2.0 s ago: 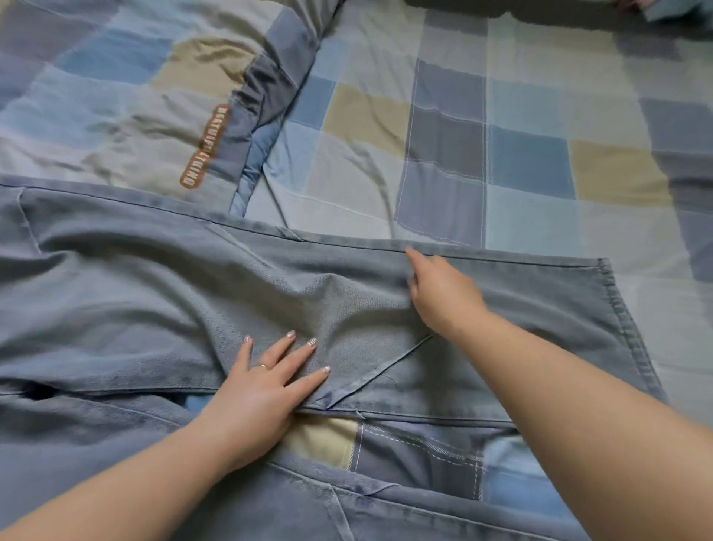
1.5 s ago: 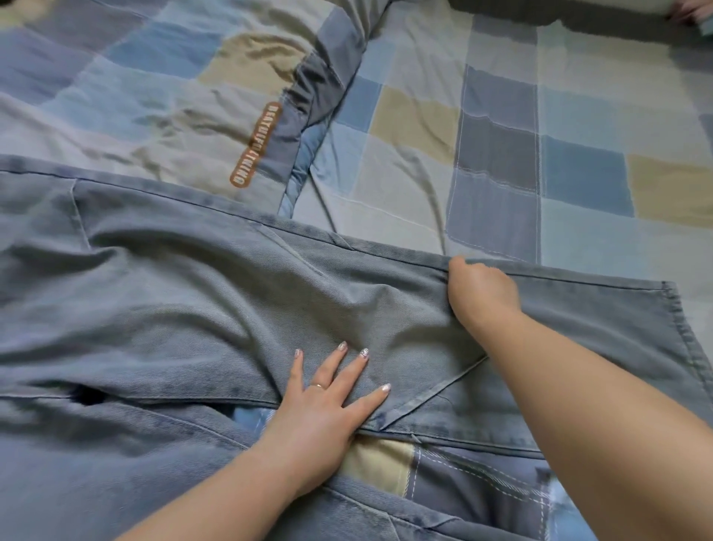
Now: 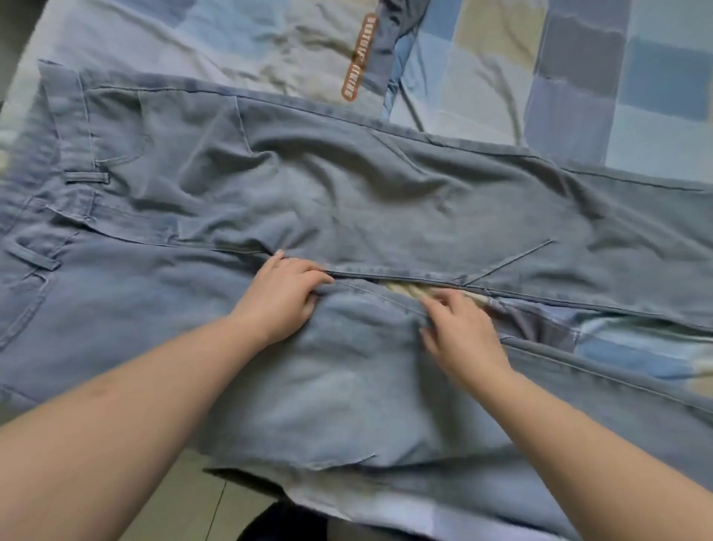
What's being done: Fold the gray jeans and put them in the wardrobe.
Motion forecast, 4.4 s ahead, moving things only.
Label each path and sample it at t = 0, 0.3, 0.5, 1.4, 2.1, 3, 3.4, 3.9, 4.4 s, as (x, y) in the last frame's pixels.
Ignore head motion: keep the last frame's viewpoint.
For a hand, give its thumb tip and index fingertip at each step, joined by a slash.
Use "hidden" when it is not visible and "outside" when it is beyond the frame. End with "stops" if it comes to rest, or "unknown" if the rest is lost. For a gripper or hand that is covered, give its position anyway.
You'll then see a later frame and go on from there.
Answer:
gray jeans: (356, 268) (334, 286) (334, 286) (333, 199) (339, 213) (408, 226) (492, 192) (445, 219) (459, 214)
left hand: (313, 291)/(331, 275) (175, 335)/(183, 319) (60, 381)/(60, 373) (15, 82)/outside (248, 138)/(257, 124) (570, 409)/(566, 404) outside (597, 329)/(617, 316) (585, 322)/(570, 317)
right hand: (424, 326)/(419, 293) (262, 437)/(257, 428) (203, 447)/(199, 463) (279, 110)/(278, 110) (324, 145)/(313, 126) (689, 485)/(639, 441) outside outside outside

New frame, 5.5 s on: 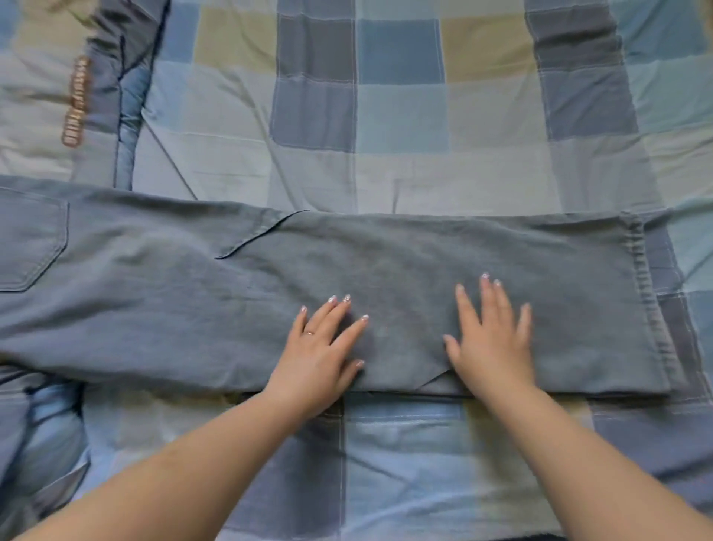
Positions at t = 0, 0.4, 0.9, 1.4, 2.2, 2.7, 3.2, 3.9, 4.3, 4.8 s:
gray jeans: (290, 296) (290, 296) (290, 296) (229, 279) (300, 274) (432, 298) (436, 302) (440, 310) (512, 296) (565, 306)
left hand: (354, 375)/(358, 330) (231, 336)/(214, 286) outside outside (294, 335)/(300, 297) unknown
right hand: (445, 333)/(464, 280) (334, 335)/(365, 287) (196, 424)/(196, 353) outside (296, 198)/(291, 194) (656, 314)/(646, 294) (556, 393)/(548, 393) (399, 328)/(422, 310) (486, 290)/(455, 272) (671, 344)/(665, 344)

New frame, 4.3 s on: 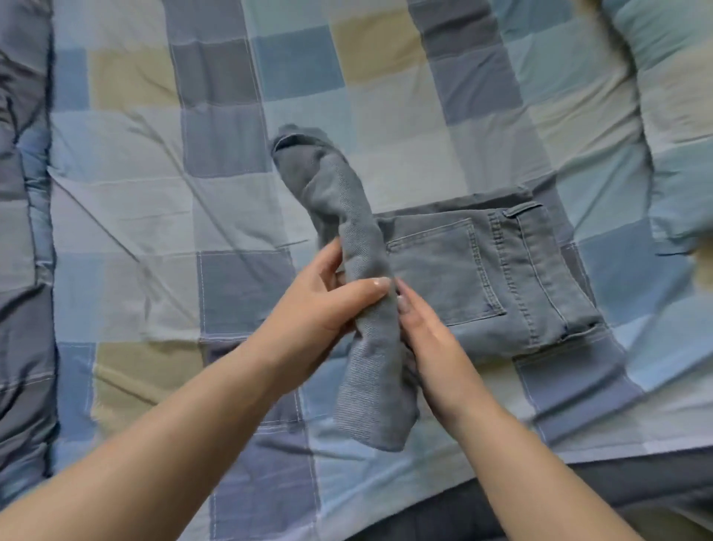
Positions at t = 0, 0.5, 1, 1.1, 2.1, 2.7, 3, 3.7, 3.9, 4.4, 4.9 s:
gray jeans: (423, 290) (489, 280) (504, 284) (504, 284) (510, 284) (565, 387) outside hidden hidden hidden hidden
left hand: (386, 282)/(390, 253) (550, 285)/(531, 265) (502, 278)/(514, 241) (521, 232)/(542, 203) (461, 284)/(431, 244) (501, 384)/(485, 306) outside unknown
right hand: (389, 296)/(379, 276) (578, 296)/(580, 294) (536, 281)/(546, 235) (514, 263)/(526, 220) (539, 272)/(560, 232) (586, 389)/(621, 325) outside unknown

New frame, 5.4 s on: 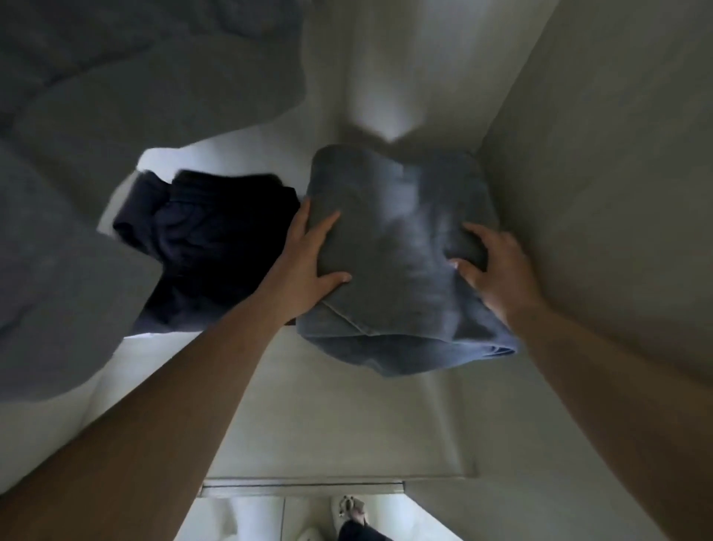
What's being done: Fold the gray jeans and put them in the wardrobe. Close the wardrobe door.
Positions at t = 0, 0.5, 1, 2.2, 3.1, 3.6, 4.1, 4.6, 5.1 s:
gray jeans: (401, 257) (394, 276) (380, 279) (380, 279) (380, 279) (380, 279) (380, 279) (380, 279) hidden
left hand: (349, 278)/(333, 210) (387, 283)/(372, 240) (381, 272)/(352, 228) (253, 492)/(238, 436) unknown
right hand: (453, 264)/(465, 227) (394, 277)/(407, 241) (406, 259)/(419, 233) unknown

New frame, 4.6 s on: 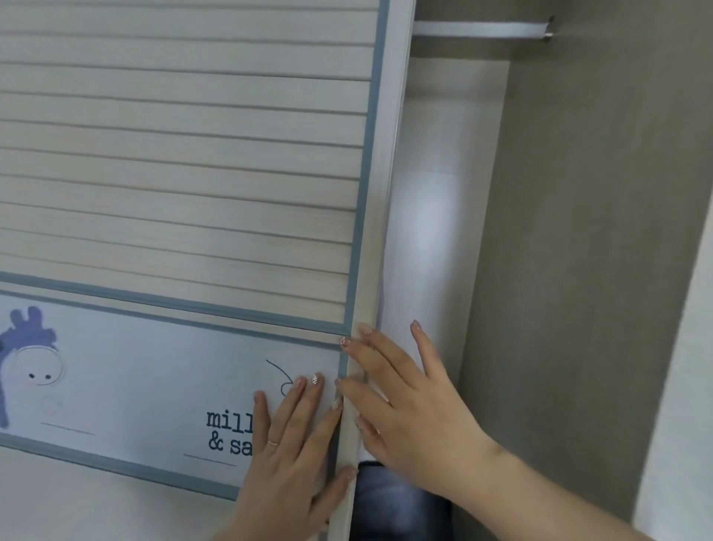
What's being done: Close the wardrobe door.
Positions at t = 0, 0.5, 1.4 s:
white slatted sliding wardrobe door: (178, 273) (278, 284) (373, 293)
left hand: (353, 454)/(337, 390) (470, 473)/(461, 400) (589, 505)/(580, 428)
right hand: (362, 411)/(348, 380) (508, 474)/(482, 403) (656, 498)/(617, 421)

